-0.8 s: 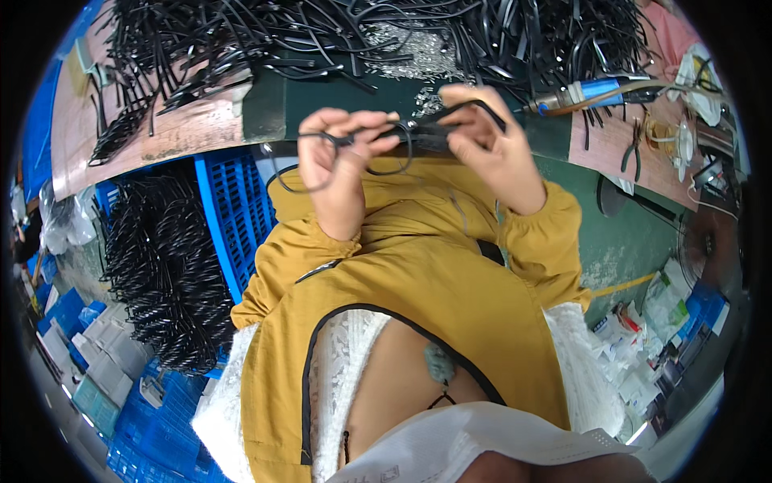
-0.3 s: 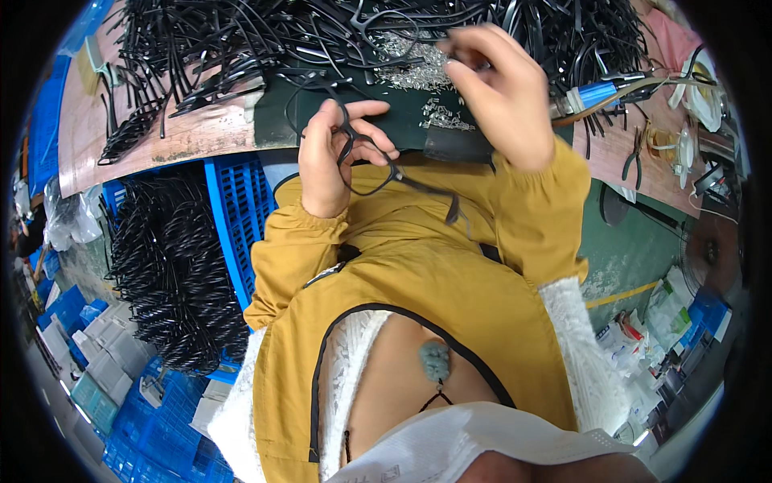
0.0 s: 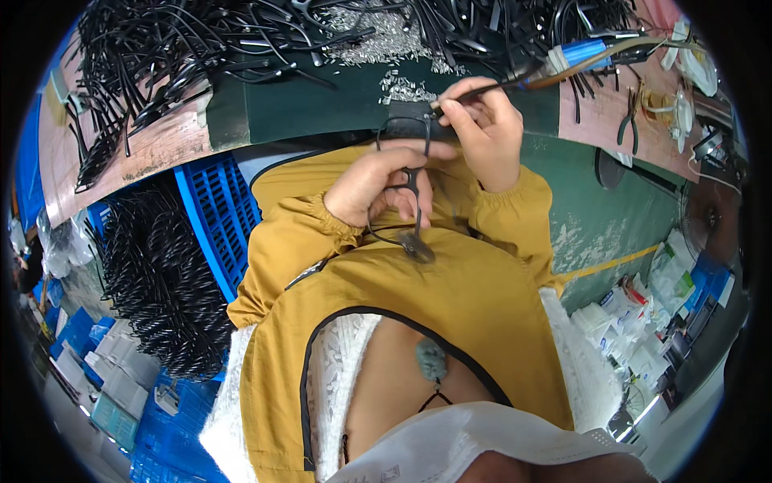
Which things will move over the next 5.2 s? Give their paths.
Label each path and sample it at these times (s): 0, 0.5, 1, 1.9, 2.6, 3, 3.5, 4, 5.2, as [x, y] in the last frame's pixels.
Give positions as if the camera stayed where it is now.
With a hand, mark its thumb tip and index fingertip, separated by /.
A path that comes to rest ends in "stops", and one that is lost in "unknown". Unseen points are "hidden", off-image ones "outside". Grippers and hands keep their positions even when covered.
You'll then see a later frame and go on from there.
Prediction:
black eyeglass frame: [409, 181] [407, 179] [383, 134] [418, 188] [419, 192] [378, 131] [390, 180] [372, 173] hidden
black eyeglass temple arm: [416, 246] [434, 241] [444, 249] [314, 216] [321, 209] [425, 214] [432, 282] [417, 261] hidden
black eyeglass temple arm: [479, 92] [454, 88] [403, 29] [374, 82] [401, 92] [489, 161] [475, 172] [468, 169] hidden
blue and black electric screwdriver: [581, 54] [581, 54] [581, 54] [551, 79] [542, 77] [558, 53] [530, 72] [534, 59] [570, 46]
left hand: [418, 151]/[452, 160] [418, 153]/[447, 146] [387, 97]/[413, 101] [430, 146]/[441, 144] [429, 149]/[450, 150] [409, 123]/[408, 109] [405, 164]/[420, 153] [385, 159]/[396, 153] outside
right hand: [444, 102]/[449, 93] [434, 100]/[435, 91] [625, 94]/[614, 73] [598, 90]/[554, 40] [582, 77]/[532, 44] [598, 28]/[567, 1] [564, 68]/[517, 27] [567, 46]/[530, 42] [569, 37]/[555, 22]

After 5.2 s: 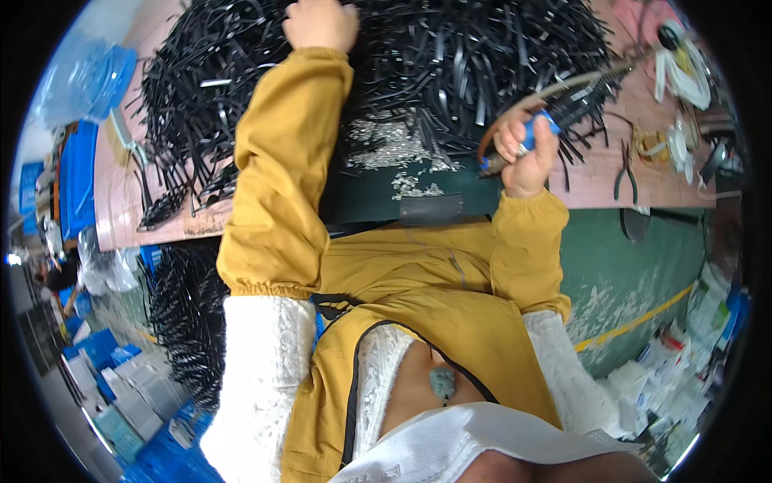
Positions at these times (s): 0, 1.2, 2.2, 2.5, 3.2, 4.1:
black eyeglass frame: hidden [357, 179] [384, 237] [390, 243] [333, 211] [419, 258]
black eyeglass temple arm: hidden [545, 204] [463, 189] [471, 178] [408, 235] [425, 315]
left hand: outside [338, 152]/[370, 153] [410, 246]/[380, 217] [420, 253]/[388, 221] [335, 193]/[348, 180] [426, 236]/[452, 247]
right hand: [542, 117]/[530, 104] [525, 204]/[511, 193] [449, 189]/[446, 185] [442, 182]/[439, 180] [330, 108]/[335, 96] [446, 190]/[447, 183]

